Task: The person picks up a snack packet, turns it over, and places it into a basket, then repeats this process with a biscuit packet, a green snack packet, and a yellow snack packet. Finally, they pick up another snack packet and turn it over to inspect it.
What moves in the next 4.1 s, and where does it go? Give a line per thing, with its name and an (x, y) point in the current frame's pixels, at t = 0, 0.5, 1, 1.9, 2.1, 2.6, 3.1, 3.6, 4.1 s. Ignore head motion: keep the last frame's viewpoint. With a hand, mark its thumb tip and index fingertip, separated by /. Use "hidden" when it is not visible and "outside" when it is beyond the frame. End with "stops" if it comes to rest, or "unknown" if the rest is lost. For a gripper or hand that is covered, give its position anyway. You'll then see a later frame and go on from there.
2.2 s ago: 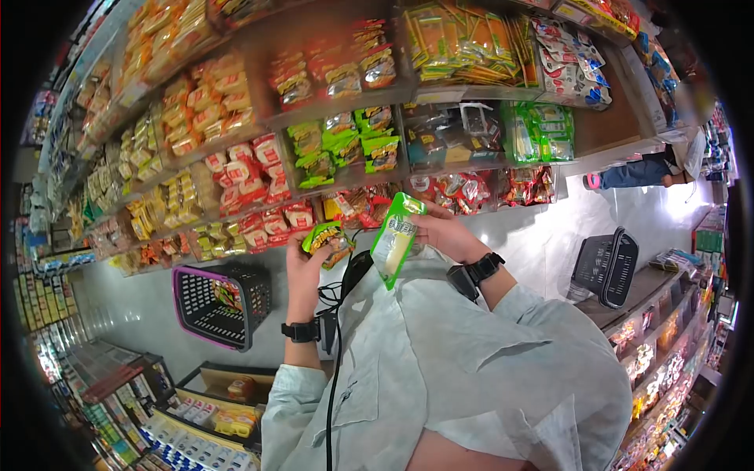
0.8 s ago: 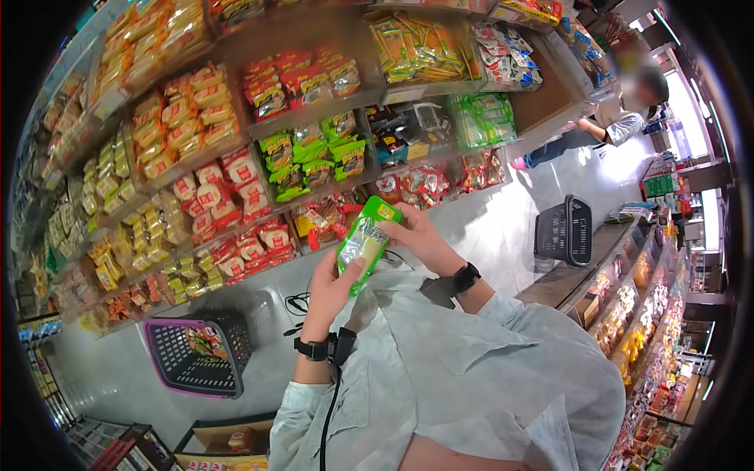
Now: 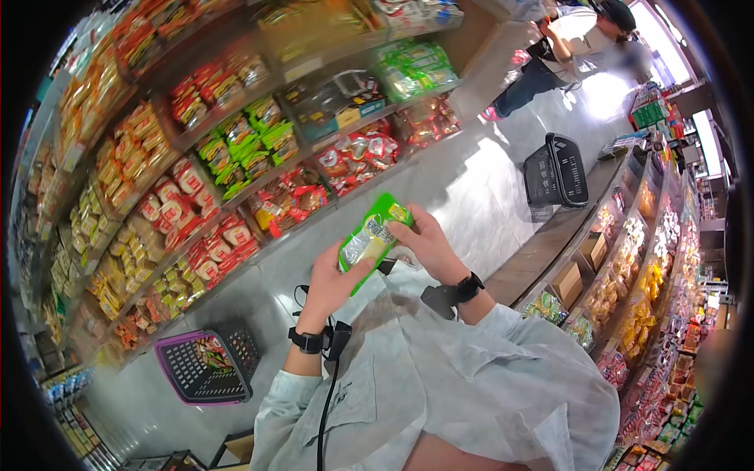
long green and clear snack packet: (373, 240) (473, 233) (481, 172) (406, 82) (394, 82) (394, 82) (394, 82) (394, 82) hidden
left hand: (370, 261)/(364, 243) (476, 248)/(470, 238) (480, 174)/(475, 168) (435, 91)/(417, 83) (430, 96)/(409, 89) (416, 150)/(399, 152) (431, 330)/(419, 329) (427, 358)/(427, 353) (408, 381)/(408, 375)
right hand: (389, 224)/(389, 224) (508, 220)/(504, 219) (512, 162)/(503, 156) (437, 70)/(429, 64) (440, 67)/(431, 67) (464, 101)/(461, 103) (422, 160)/(426, 161) (405, 181)/(408, 180) (260, 282)/(264, 278)

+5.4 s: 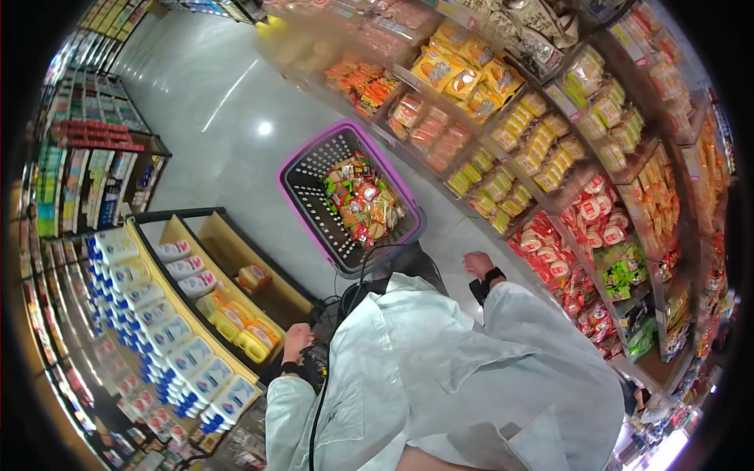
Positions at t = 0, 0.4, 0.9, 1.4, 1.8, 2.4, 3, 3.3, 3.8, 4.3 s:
flat orange snack packet with yellow-green edges: hidden hidden hidden hidden hidden (345, 192) (285, 145) (250, 144) (229, 181) (244, 215)
red round-biscuit packet: hidden hidden hidden hidden hidden hidden hidden (255, 153) (244, 201) (263, 237)
small lime-green snack packet: hidden hidden hidden hidden hidden hidden (305, 180) (270, 186) (274, 240) (284, 285)
flat orange snack packet with yellow-green edges: hidden hidden hidden hidden hidden hidden hidden hidden (265, 201) (286, 239)
flat orange snack packet with yellow-green edges: hidden hidden hidden hidden hidden hidden hidden hidden (242, 232) (260, 273)
left hand: (306, 324)/(308, 325) (264, 266)/(265, 270) (355, 203)/(353, 202) (361, 212)/(346, 202) (367, 201)/(359, 207) (347, 195)/(345, 194) (287, 161)/(293, 160) (247, 156)/(258, 155) (224, 193)/(244, 184) (239, 233)/(259, 220)
right hand: (462, 256)/(461, 257) (414, 205)/(412, 208) (383, 212)/(387, 215) (368, 199)/(389, 195) (367, 207)/(372, 205) (341, 205)/(344, 200) (277, 178)/(283, 165) (234, 186)/(239, 166) (264, 272)/(277, 242) (275, 299)/(285, 275)

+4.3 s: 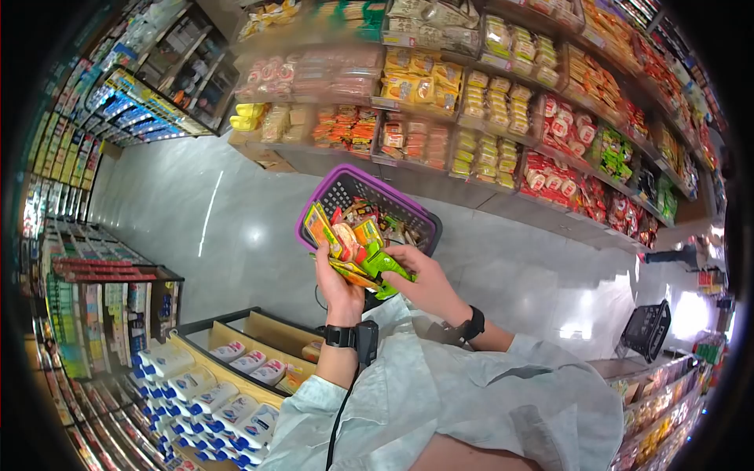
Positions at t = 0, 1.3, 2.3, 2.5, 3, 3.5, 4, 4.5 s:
flat orange snack packet with yellow-green edges: (322, 228) (414, 307) (573, 367) (583, 369) (623, 319) (640, 283) (663, 288) (673, 283)
red round-biscuit packet: (346, 240) (396, 338) (548, 390) (560, 389) (608, 325) (630, 279) (653, 283) (666, 273)
small lime-green snack packet: (385, 266) (433, 326) hidden hidden hidden (637, 265) (659, 273) (669, 267)
flat orange snack packet with yellow-green edges: (368, 232) (401, 359) hidden hidden hidden hidden hidden hidden
flat orange snack packet with yellow-green edges: (355, 276) (370, 335) (538, 383) (552, 380) (600, 312) (621, 266) (649, 275) (664, 269)
left hand: (325, 243)/(335, 231) (398, 316)/(393, 311) (560, 375)/(558, 368) (574, 375)/(573, 367) (617, 316)/(617, 309) (635, 271)/(631, 266) (656, 277)/(653, 271) (668, 267)/(666, 262)
right hand: (386, 276)/(385, 252) (438, 310)/(443, 289) (578, 365)/(575, 359) (589, 369)/(587, 362) (631, 323)/(628, 320) (648, 289)/(645, 285) (668, 293)/(665, 287) (676, 287)/(675, 284)

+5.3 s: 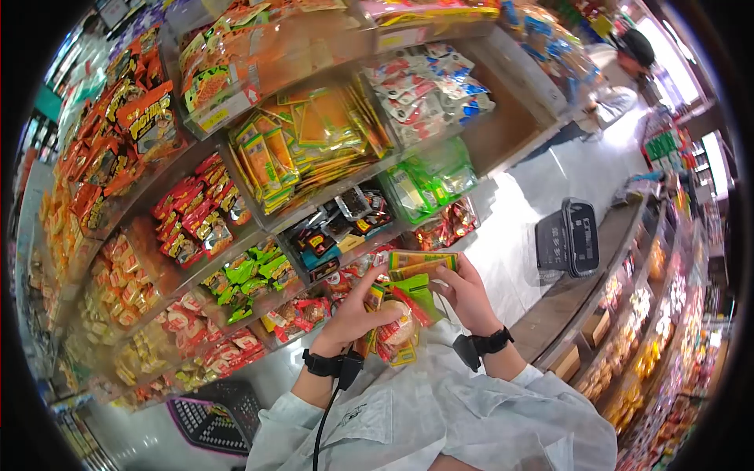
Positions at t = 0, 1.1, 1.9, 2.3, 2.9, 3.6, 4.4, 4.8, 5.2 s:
flat orange snack packet with yellow-green edges: (422, 264) (336, 155) hidden hidden hidden hidden hidden hidden hidden
red round-biscuit packet: (396, 324) (353, 241) (372, 311) (416, 326) (437, 368) (335, 442) (220, 382) (206, 329) (199, 316)
small lime-green snack packet: (415, 293) (355, 181) (342, 291) (399, 316) (422, 391) (316, 470) (204, 405) (190, 371) (169, 363)
flat orange snack packet with yellow-green edges: hidden (387, 239) (381, 342) (435, 362) (462, 403) outside (234, 417) (210, 391) (184, 384)
flat orange snack packet with yellow-green edges: (366, 339) (347, 253) (349, 358) (406, 376) (445, 425) outside (239, 436) (211, 411) (182, 400)
left hand: (401, 314)/(388, 266) (352, 206)/(301, 178) (354, 316)/(331, 290) (412, 337)/(386, 318) (436, 397)/(413, 389) outside/(318, 467) (213, 413)/(208, 411) (192, 382)/(188, 379) (169, 372)/(166, 365)
right hand: (441, 266)/(438, 256) (369, 159)/(363, 151) (369, 326)/(373, 298) (430, 327)/(427, 304) (451, 372)/(444, 360) (332, 470)/(319, 451) (211, 394)/(203, 371) (196, 342)/(193, 326) (195, 340)/(190, 326)

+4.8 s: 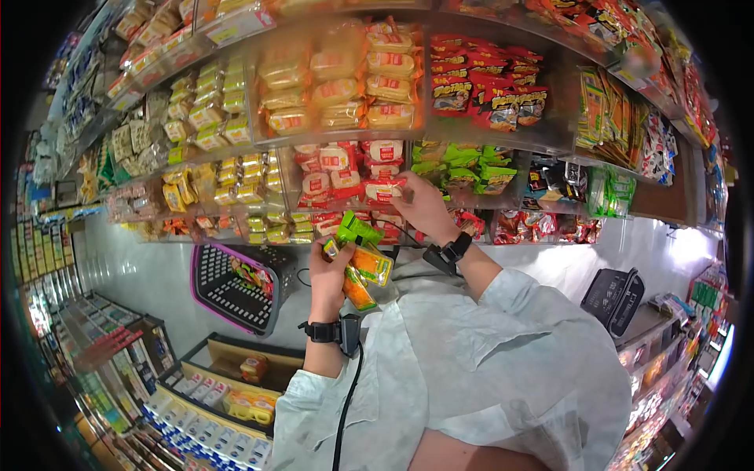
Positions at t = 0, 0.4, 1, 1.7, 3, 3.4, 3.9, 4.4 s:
red round-biscuit packet: (384, 188) (378, 170) (378, 170) (378, 170) hidden hidden hidden hidden
small lime-green snack packet: (358, 230) (334, 206) (366, 238) (428, 313) (497, 218) (492, 186) stops
flat orange snack packet with yellow-green edges: (371, 265) (329, 242) (322, 280) (411, 377) (489, 275) (512, 245) (514, 236) (496, 278)
flat orange snack packet with yellow-green edges: (357, 291) (308, 262) (298, 275) (392, 376) (464, 280) (493, 259) (496, 254) (471, 295)
left hand: (350, 245)/(338, 237) (313, 218)/(307, 207) (327, 253)/(336, 230) (422, 361)/(427, 332) (495, 249)/(486, 221) (512, 223)/(499, 198) (510, 215)/(492, 190) (498, 264)/(493, 242)
right hand: (393, 200)/(399, 179) (386, 195)/(394, 176) (351, 262)/(365, 242) (434, 347)/(443, 336) (519, 239)/(527, 226) (525, 206)/(527, 186) (530, 214)/(523, 199) (502, 281)/(506, 269)

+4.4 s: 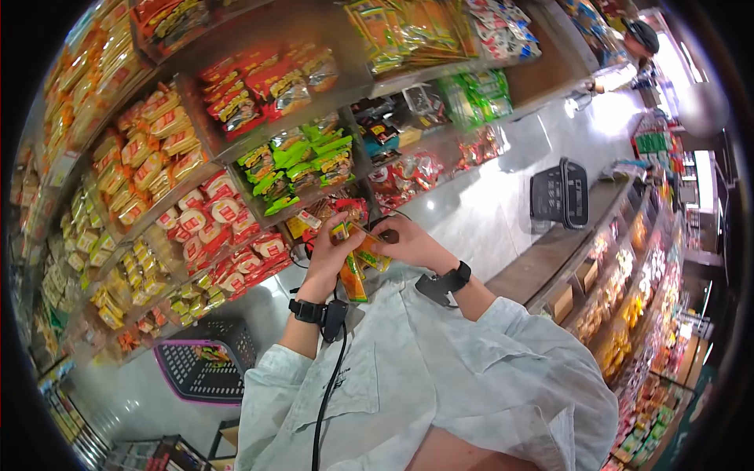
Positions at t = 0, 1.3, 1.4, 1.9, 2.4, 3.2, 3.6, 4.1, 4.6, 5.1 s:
flat orange snack packet with yellow-green edges: (370, 248) (394, 364) (387, 366) (374, 369) (393, 344) (483, 256) (504, 190) (474, 116) (433, 26) (433, 26)
flat orange snack packet with yellow-green edges: (352, 278) hidden hidden (386, 397) (397, 387) (486, 302) (491, 228) (500, 169) (486, 97) (473, 136)
left hand: (359, 235)/(349, 215) (395, 361)/(388, 355) (388, 365)/(383, 360) (369, 385)/(366, 376) (391, 377)/(388, 373) (484, 288)/(474, 298) (492, 213)/(485, 204) (497, 153)/(481, 125) (478, 82)/(454, 65) (469, 125)/(464, 121)
right hand: (375, 248)/(377, 233) (407, 365)/(402, 349) (403, 372)/(399, 356) (383, 379)/(386, 370) (406, 358)/(405, 351) (497, 274)/(485, 262) (514, 194)/(507, 178) (489, 124)/(482, 102) (483, 61)/(468, 44) (490, 134)/(484, 129)

